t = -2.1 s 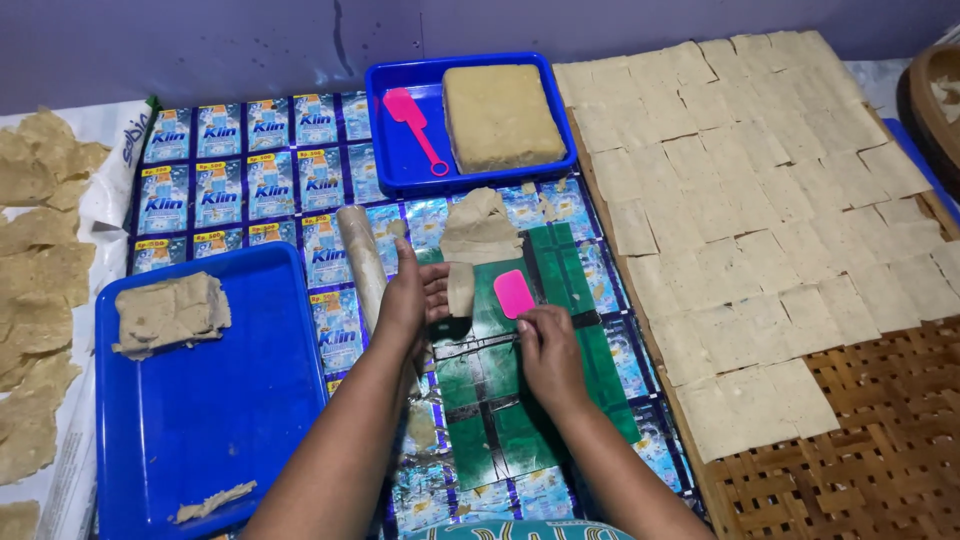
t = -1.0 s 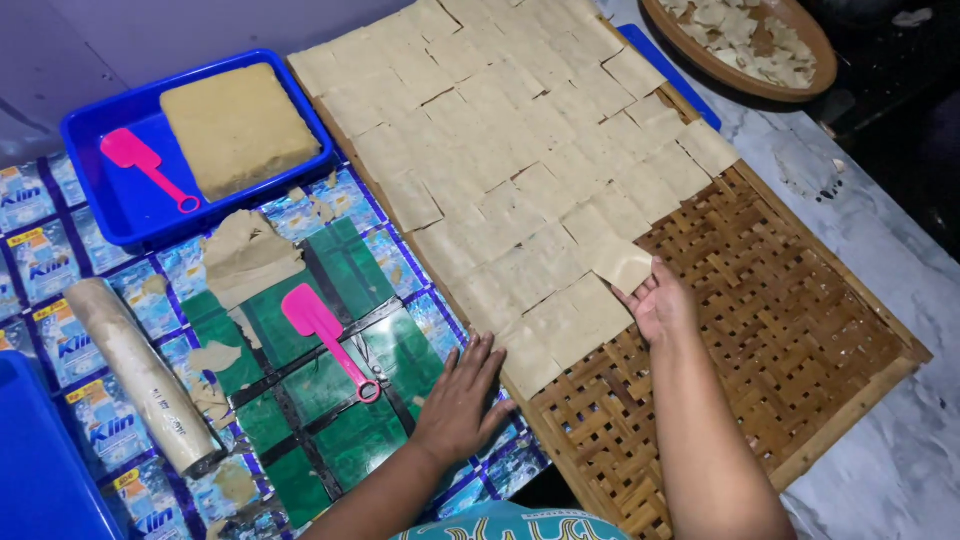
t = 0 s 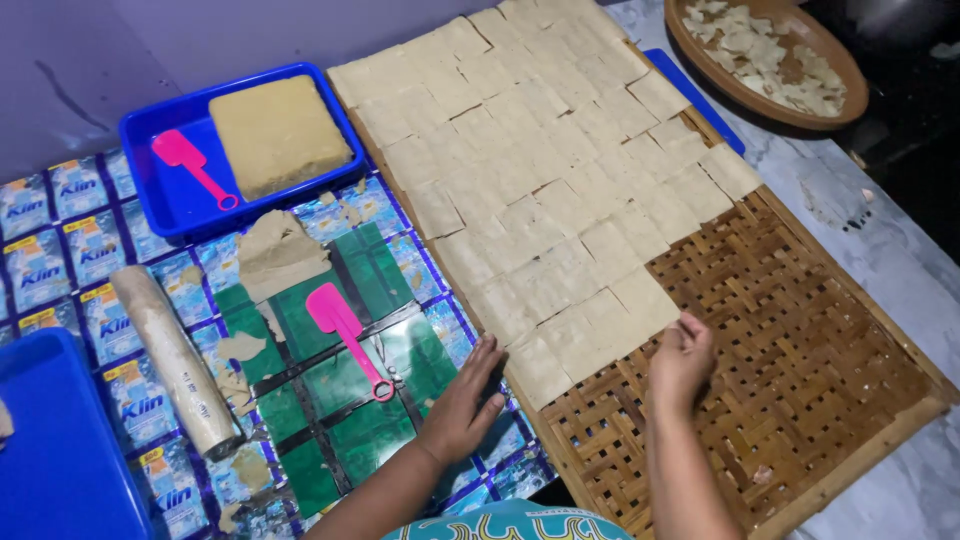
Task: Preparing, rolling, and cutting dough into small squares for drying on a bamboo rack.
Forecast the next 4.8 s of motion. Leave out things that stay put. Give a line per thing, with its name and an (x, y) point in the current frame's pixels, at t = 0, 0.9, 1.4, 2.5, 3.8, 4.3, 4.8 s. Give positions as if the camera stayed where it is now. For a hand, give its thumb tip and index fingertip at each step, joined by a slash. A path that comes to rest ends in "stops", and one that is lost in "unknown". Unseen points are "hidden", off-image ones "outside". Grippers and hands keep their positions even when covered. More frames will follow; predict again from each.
plastic-wrapped rolling pin: (175, 361) (167, 340) (279, 327) (260, 256) (292, 239) (294, 248) (289, 247)
pink plastic spatula: (348, 337) (330, 399) stops
rough-edged dough sheet: (281, 255) (281, 255) (266, 229) (274, 236) stops
left hand: (505, 396)/(503, 352) (232, 390)/(159, 369) (258, 396)/(255, 344) (251, 311)/(237, 264) (241, 235)/(248, 251) (244, 244)/(248, 260) (236, 246)/(231, 244)
right hand: (675, 329)/(679, 322) (366, 398)/(370, 384) (296, 210)/(288, 201) (317, 231)/(341, 230) (334, 206)/(356, 218) (338, 214)/(360, 226) (314, 192)/(306, 157)

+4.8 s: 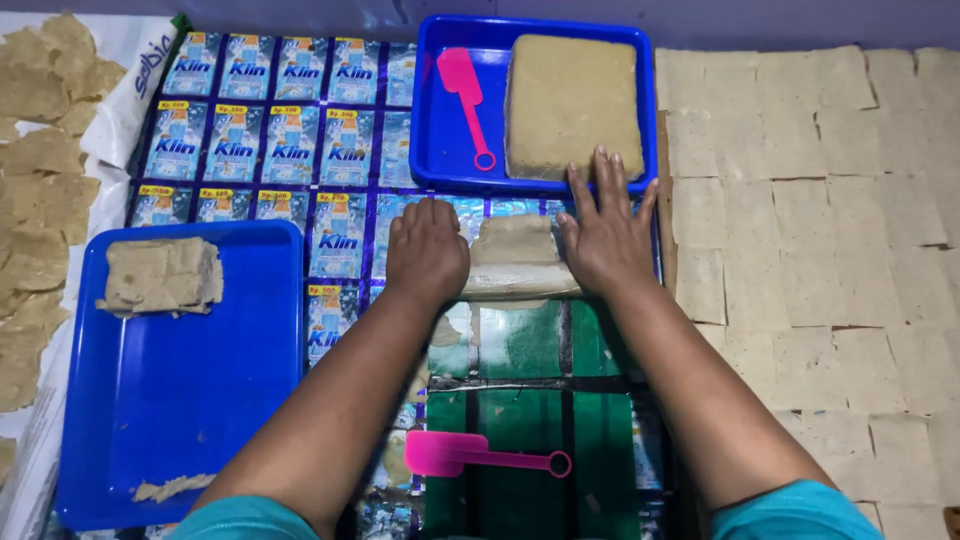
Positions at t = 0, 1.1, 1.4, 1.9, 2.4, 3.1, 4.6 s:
plastic-wrapped rolling pin: (518, 280) (506, 298) (499, 322) (504, 306) (507, 271) (509, 241) (505, 313)
left hand: (455, 236)/(451, 229) (450, 267)/(438, 228) (449, 314)/(436, 271) (455, 274)/(440, 236) (458, 297)/(451, 251) (452, 211)/(444, 218) (452, 292)/(443, 255)
right hand: (563, 213)/(573, 167) (549, 259)/(559, 217) (549, 298)/(567, 254) (543, 263)/(554, 223) (558, 293)/(571, 252) (553, 213)/(569, 224) (551, 282)/(556, 243)

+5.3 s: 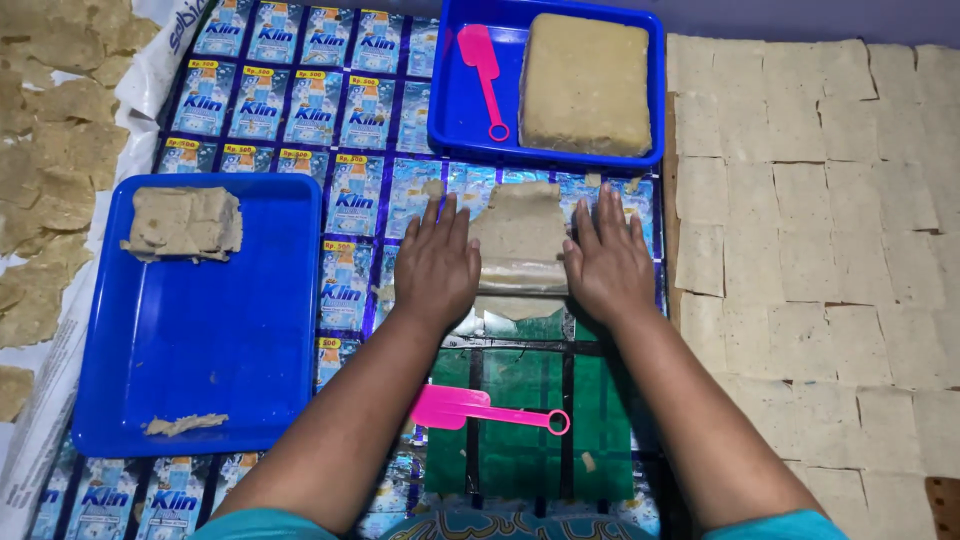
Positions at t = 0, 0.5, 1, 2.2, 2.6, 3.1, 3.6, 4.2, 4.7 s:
plastic-wrapped rolling pin: (521, 276) (514, 325) (500, 361) (500, 371) (496, 377) (486, 345) (526, 238) (502, 291) (512, 251)
left hand: (475, 243)/(465, 211) (486, 321)/(467, 297) (475, 342)/(466, 330) (474, 343)/(467, 335) (477, 342)/(468, 336) (463, 298)/(454, 307) (482, 204)/(464, 184) (465, 311)/(454, 267) (470, 221)/(457, 189)
right hand: (569, 240)/(581, 204) (591, 278)/(588, 269) (549, 289)/(604, 267) (516, 285)/(558, 249) (501, 323)/(549, 270) (553, 396)/(559, 364) (572, 198)/(591, 157) (554, 320)/(580, 269) (557, 215)/(582, 177)

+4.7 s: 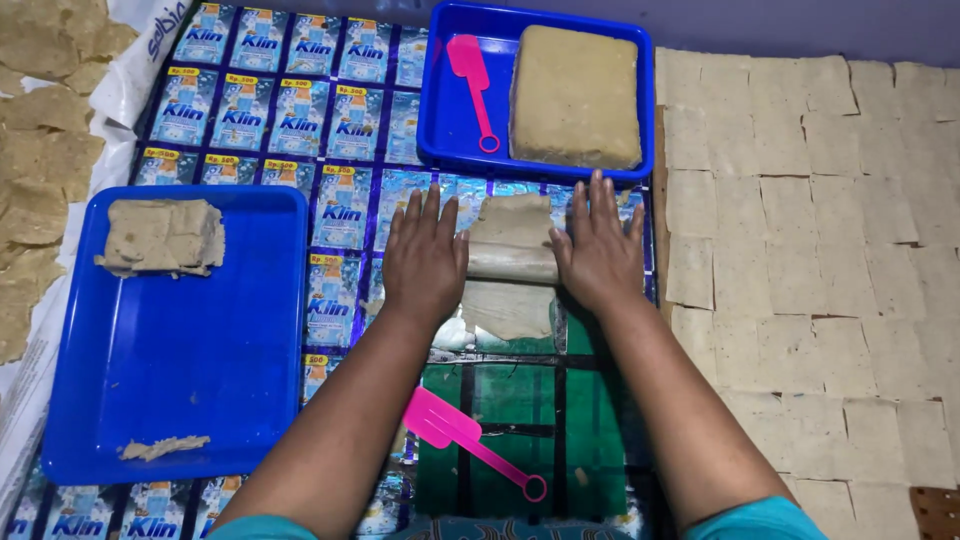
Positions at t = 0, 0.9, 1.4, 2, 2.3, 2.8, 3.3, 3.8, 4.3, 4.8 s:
plastic-wrapped rolling pin: (509, 262) (551, 353) (582, 336) (502, 280) (485, 302) (480, 305) (468, 344) (472, 359) (363, 283) (368, 292)
pink plastic spatula: (473, 444) (473, 444) (473, 444) (473, 444) (473, 444) (473, 444) (473, 444) (473, 444) (460, 426) (466, 401)
left hand: (466, 232)/(452, 199) (554, 312)/(562, 267) (608, 278)/(601, 236) (456, 244)/(448, 202) (447, 288)/(442, 252) (446, 296)/(432, 259) (438, 379)/(421, 328) (424, 371)/(415, 342) (371, 345)/(333, 316) (376, 368)/(349, 324)
right hand: (554, 226)/(579, 187) (570, 413)/(605, 369) (609, 407)/(633, 379) (535, 251)/(549, 215) (526, 290)/(546, 245) (519, 291)/(540, 245) (513, 373)/(543, 313) (513, 388)/(532, 340) (459, 452)/(457, 441) (451, 422)/(447, 405)

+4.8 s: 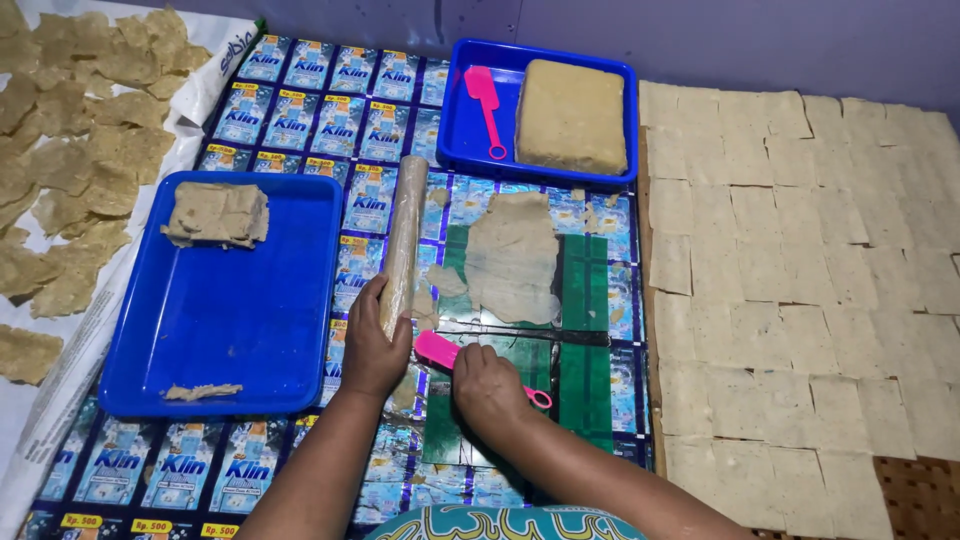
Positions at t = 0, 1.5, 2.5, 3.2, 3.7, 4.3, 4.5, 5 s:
pink plastic spatula: (477, 369) (589, 249) (635, 300) (611, 301) (552, 297) (575, 378) (569, 382) (566, 351)
right hand: (466, 375)/(463, 359) (557, 252)/(561, 254) (607, 308)/(605, 306) (578, 307)/(582, 311) (517, 306)/(519, 308) (562, 359)/(574, 367) (557, 364)/(568, 369) (557, 331)/(566, 334)

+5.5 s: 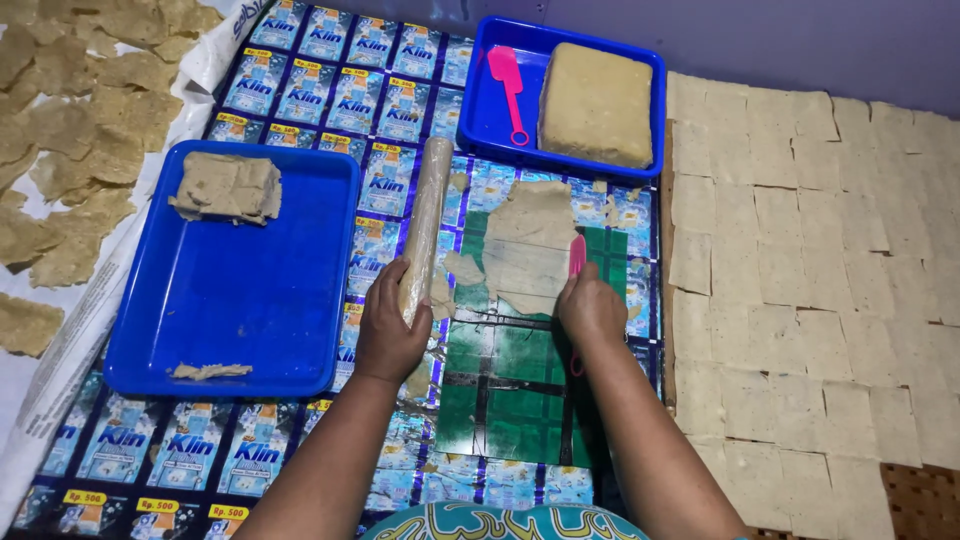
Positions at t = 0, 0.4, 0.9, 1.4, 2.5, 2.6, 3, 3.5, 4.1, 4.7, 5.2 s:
pink plastic spatula: (578, 297) (518, 341) (507, 336) (508, 294) (623, 290) (627, 281) (603, 338) (595, 366) (529, 356) (511, 337) (614, 280)
small dough trimming: hidden hidden hidden hidden (536, 305) (536, 305) (536, 305) (536, 305) (523, 294) (465, 304) hidden
left hand: (424, 304)/(408, 265) (422, 305)/(406, 266) (425, 305)/(408, 266) (424, 304)/(408, 263) (428, 305)/(411, 266) (427, 307)/(411, 267) (427, 308)/(411, 268) (428, 308)/(413, 267) (429, 309)/(413, 268) (438, 311)/(434, 278) (441, 312)/(441, 284)
right hand: (573, 278)/(584, 282) (516, 324)/(526, 327) (503, 316)/(515, 321) (506, 275)/(518, 277) (612, 284)/(599, 277) (615, 273)/(621, 275) (597, 334)/(599, 332) (584, 358)/(581, 369) (528, 357)/(529, 356) (526, 365)/(518, 330) (610, 294)/(611, 289)

